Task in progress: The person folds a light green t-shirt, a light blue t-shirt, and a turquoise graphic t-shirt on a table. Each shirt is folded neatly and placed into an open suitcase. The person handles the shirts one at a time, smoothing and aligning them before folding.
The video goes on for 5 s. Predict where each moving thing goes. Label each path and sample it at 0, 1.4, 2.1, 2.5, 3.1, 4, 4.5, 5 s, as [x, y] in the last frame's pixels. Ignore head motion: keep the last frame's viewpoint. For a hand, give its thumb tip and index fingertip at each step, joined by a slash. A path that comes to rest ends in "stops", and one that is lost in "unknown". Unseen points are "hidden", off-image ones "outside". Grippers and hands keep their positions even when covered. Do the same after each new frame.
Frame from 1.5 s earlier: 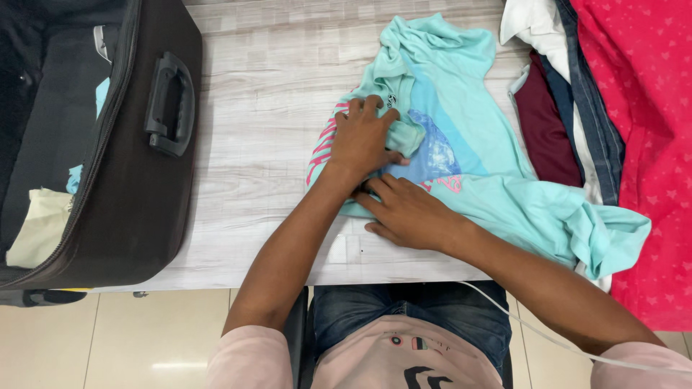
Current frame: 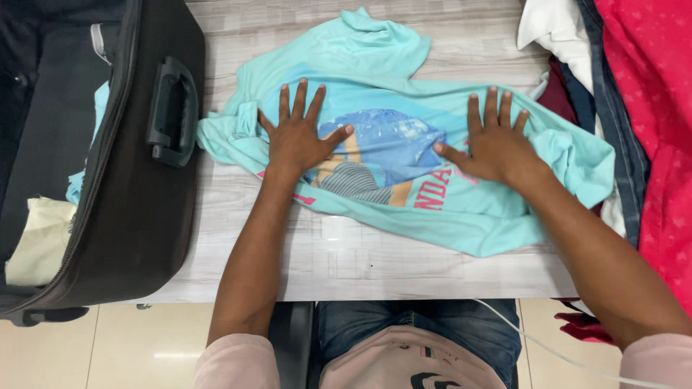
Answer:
turquoise graphic t-shirt: [400, 157] [388, 117] [389, 133] [390, 147] [393, 148] [403, 157] stops
left hand: [354, 133]/[322, 89] [357, 124]/[323, 91] [320, 228]/[315, 218] [319, 262]/[306, 262] [269, 211]/[253, 192] [246, 228]/[256, 216] [354, 166]/[342, 129] [382, 125]/[354, 65]
right hand: [438, 152]/[477, 98] [504, 193]/[506, 168] [552, 224]/[545, 206] [582, 233]/[563, 214] [535, 202]/[586, 166] [573, 151]/[608, 126] [537, 66]/[554, 51] outside

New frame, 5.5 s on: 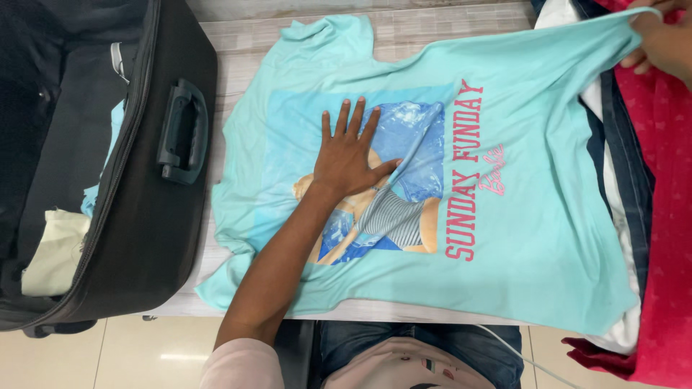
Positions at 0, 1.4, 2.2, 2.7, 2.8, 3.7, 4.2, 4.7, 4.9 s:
turquoise graphic t-shirt: [411, 178] [424, 181] [425, 192] [421, 196] [420, 196] [421, 190] [422, 196] [422, 189] [424, 186]
left hand: [398, 164]/[373, 109] [356, 79]/[323, 43] [331, 89]/[308, 66] [271, 110]/[257, 104] [270, 134]/[262, 126] [288, 132]/[288, 119] [319, 165]/[312, 160] [333, 111]/[319, 78] [339, 108]/[314, 69]
right hand: [620, 30]/[626, 23] [359, 53]/[365, 15] [370, 148]/[344, 148] [368, 149]/[343, 141] [365, 145]/[347, 139] [593, 43]/[591, 41] outside [618, 118]/[662, 92] [580, 111]/[661, 69]

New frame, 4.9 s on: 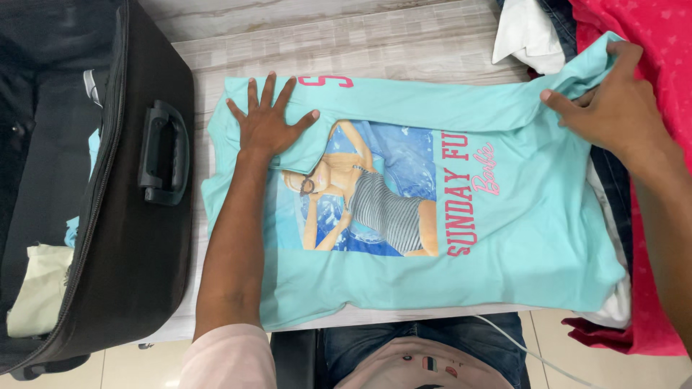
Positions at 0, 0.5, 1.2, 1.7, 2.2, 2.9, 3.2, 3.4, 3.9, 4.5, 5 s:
turquoise graphic t-shirt: [409, 186] [395, 139] [391, 142] [391, 150] [393, 152] [406, 139] [404, 152] stops
left hand: [319, 117]/[291, 81] [294, 95]/[259, 63] [290, 118]/[272, 114] [328, 172]/[312, 154] [331, 191]/[313, 163] [256, 301]/[216, 300] [251, 296]/[247, 301] [230, 294]/[240, 288] [270, 331]/[282, 318] [224, 285]/[198, 209] [286, 243]/[282, 206]
right hand: [549, 101]/[620, 55] [582, 18]/[596, 8] [583, 2]/outside [556, 189]/[604, 163] [629, 164]/[668, 169] [609, 182]/[622, 186] [603, 186]/[616, 186] [603, 185]/[615, 184] [606, 188]/[615, 183] [611, 193]/[618, 184] [630, 203]/[633, 189]

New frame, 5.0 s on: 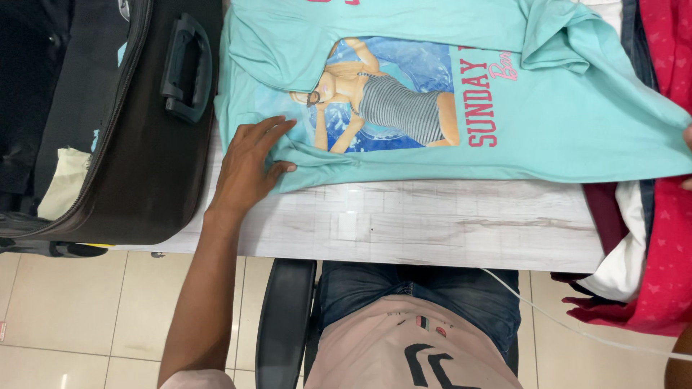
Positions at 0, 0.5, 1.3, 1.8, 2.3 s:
turquoise graphic t-shirt: [416, 93] [415, 89] [412, 89] [394, 66] [442, 69]
left hand: [291, 167]/[289, 128] [289, 98]/[280, 88] [402, 51]/[390, 37] [540, 19]/outside unknown
right hand: [650, 171]/[656, 158] [667, 153]/[665, 141] [633, 103]/[681, 90] [639, 121]/[667, 104] outside

